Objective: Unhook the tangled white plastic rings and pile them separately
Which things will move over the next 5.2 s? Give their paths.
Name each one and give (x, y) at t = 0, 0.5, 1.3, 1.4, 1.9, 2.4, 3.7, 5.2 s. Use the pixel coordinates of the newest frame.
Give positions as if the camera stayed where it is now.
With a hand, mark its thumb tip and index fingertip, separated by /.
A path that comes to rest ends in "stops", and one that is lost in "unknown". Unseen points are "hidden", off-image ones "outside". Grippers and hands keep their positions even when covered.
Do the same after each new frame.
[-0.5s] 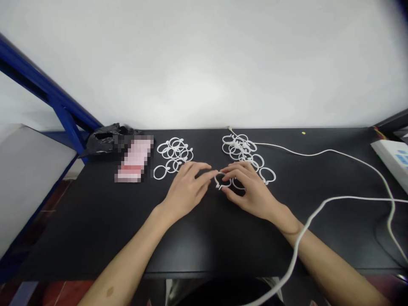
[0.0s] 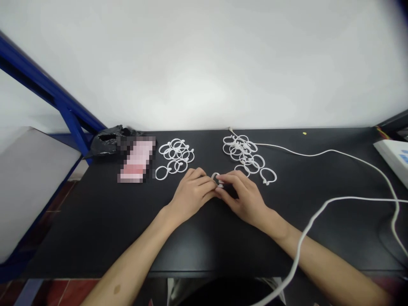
white plastic ring: (217, 179) (219, 179) (165, 163) (165, 163) (166, 162) (166, 162) hidden hidden
white plastic ring: hidden hidden hidden hidden (241, 171) (230, 172) (191, 159) hidden
white plastic ring: hidden hidden (240, 182) (240, 182) (240, 182) (240, 182) (240, 182) (219, 179)
left hand: (219, 189)/(216, 190) (221, 188)/(219, 188) (167, 160)/(169, 160) (166, 160)/(169, 159) (200, 173)/(203, 174) (214, 182)/(215, 173) (194, 165)/(189, 152) (216, 185)/(218, 187)
right hand: (220, 190)/(216, 179) (228, 178)/(225, 176) (242, 168)/(240, 162) (244, 170)/(241, 163) (241, 178)/(231, 171) (232, 180)/(225, 174) (236, 172)/(233, 166) (228, 189)/(219, 184)

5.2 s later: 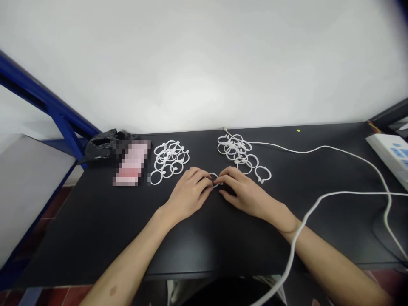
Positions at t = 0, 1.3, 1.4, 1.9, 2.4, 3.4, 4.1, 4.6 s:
white plastic ring: (214, 179) (213, 189) (214, 188) (156, 162) (157, 162) (154, 165) stops
white plastic ring: hidden hidden hidden hidden hidden (206, 179) (208, 180) (211, 188)
left hand: (211, 185)/(213, 187) (222, 200)/(217, 180) (221, 199)/(217, 180) (168, 164)/(159, 155) (166, 163)/(158, 153) (203, 173)/(205, 174) (207, 180)/(208, 170) (221, 198)/(215, 181)
right hand: (223, 189)/(214, 184) (219, 185)/(215, 186) (221, 183)/(218, 186) (226, 174)/(223, 167) (234, 164)/(234, 157) (214, 190)/(213, 179) (219, 185)/(216, 180) (218, 187)/(214, 183)

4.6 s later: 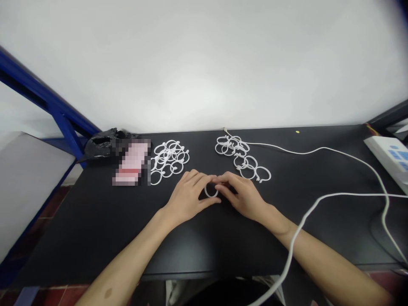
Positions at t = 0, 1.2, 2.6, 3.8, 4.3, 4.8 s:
white plastic ring: (211, 189) (151, 166) hidden hidden hidden hidden
white plastic ring: hidden hidden (216, 185) (196, 162) (153, 158) (150, 165)
left hand: (220, 199)/(215, 181) (185, 167)/(183, 153) (218, 193)/(215, 194) (195, 172)/(197, 169) (160, 156)/(163, 153) (187, 168)/(190, 159)
right hand: (217, 188)/(214, 183) (236, 162)/(235, 159) (221, 178)/(222, 182) (221, 178)/(221, 168) (220, 181)/(219, 174) (226, 187)/(223, 178)

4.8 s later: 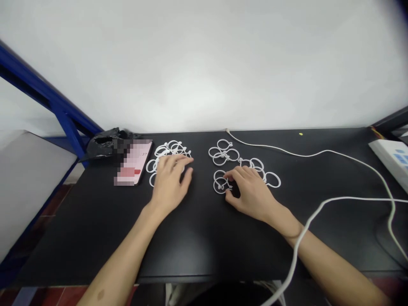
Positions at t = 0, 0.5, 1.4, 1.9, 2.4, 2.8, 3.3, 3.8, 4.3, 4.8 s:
white plastic ring: (221, 185) (217, 185) (210, 179) (195, 173) (214, 182) (218, 185) (164, 159) hidden hidden hidden
white plastic ring: (221, 177) (211, 177) (210, 175) (222, 174) (223, 174) (223, 174) (223, 174) (223, 178) (217, 184) (210, 187)
left hand: (189, 169)/(192, 160) (209, 183)/(210, 182) (210, 184)/(209, 187) (198, 173)/(197, 177) (216, 190)/(216, 193) (220, 194)/(219, 194) (173, 160)/(174, 159) (188, 168)/(190, 164) (217, 194)/(217, 189) (207, 178)/(211, 175)
right hand: (228, 189)/(226, 180) (227, 184)/(220, 179) (218, 184)/(212, 174) (232, 178)/(226, 178) (221, 183)/(217, 180) (226, 179)/(221, 182) (228, 175)/(229, 165) (232, 181)/(228, 173) (224, 182)/(223, 181) (220, 193)/(214, 186)

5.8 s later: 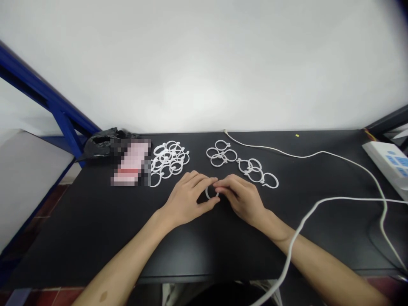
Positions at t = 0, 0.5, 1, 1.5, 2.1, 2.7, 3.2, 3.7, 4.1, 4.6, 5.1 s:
white plastic ring: (217, 160) (218, 165) (218, 170) (214, 179) (207, 186) (208, 183) (209, 187) (206, 182) (199, 176) (168, 161) hidden
white plastic ring: (212, 153) (212, 153) (211, 160) (212, 169) (206, 198) (215, 191) (216, 195) (212, 189) (224, 172) (216, 175) (212, 185)
white plastic ring: (231, 156) (230, 157) (231, 164) (230, 169) stops
left hand: (217, 196)/(218, 182) (172, 167)/(165, 156) (188, 171)/(186, 158) (209, 184)/(212, 179) (206, 180)/(211, 173) (213, 191)/(213, 171) (217, 196)/(214, 179) (209, 189)/(209, 175) (203, 181)/(201, 168) (178, 161)/(167, 145) (205, 181)/(208, 176)
right hand: (218, 188)/(214, 188) (226, 172)/(223, 166) (226, 174)/(223, 172) (222, 181)/(218, 177) (217, 188)/(214, 183) (218, 184)/(217, 181) (222, 182)/(217, 185) (212, 192)/(217, 189) (228, 179)/(231, 182) (219, 184)/(219, 184) (213, 195)/(212, 190)

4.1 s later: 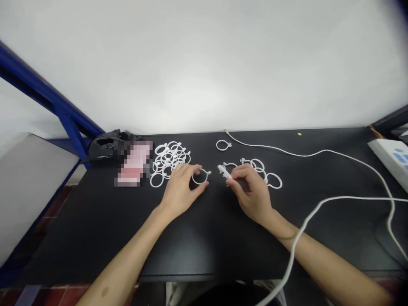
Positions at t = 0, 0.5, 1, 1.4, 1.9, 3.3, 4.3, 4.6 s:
white plastic ring: (200, 176) (170, 162) hidden hidden hidden hidden hidden hidden
white plastic ring: (224, 172) (217, 175) (213, 185) (211, 191) (211, 186) hidden hidden hidden
white plastic ring: (232, 168) (232, 168) (232, 168) (232, 168) (232, 168) (212, 184) (209, 188) (213, 193)
left hand: (205, 181)/(203, 169) (180, 161)/(169, 146) (207, 181)/(210, 176) (208, 182)/(212, 182) (214, 191)/(214, 176) (216, 194)/(216, 171) (218, 195)/(218, 177) (222, 204)/(216, 184)
right hand: (229, 179)/(232, 181) (220, 184)/(220, 183) (214, 195)/(214, 190) (218, 189)/(214, 185) (218, 185)/(215, 180) (220, 187)/(218, 182) (220, 186)/(217, 184) (219, 190)/(215, 187)

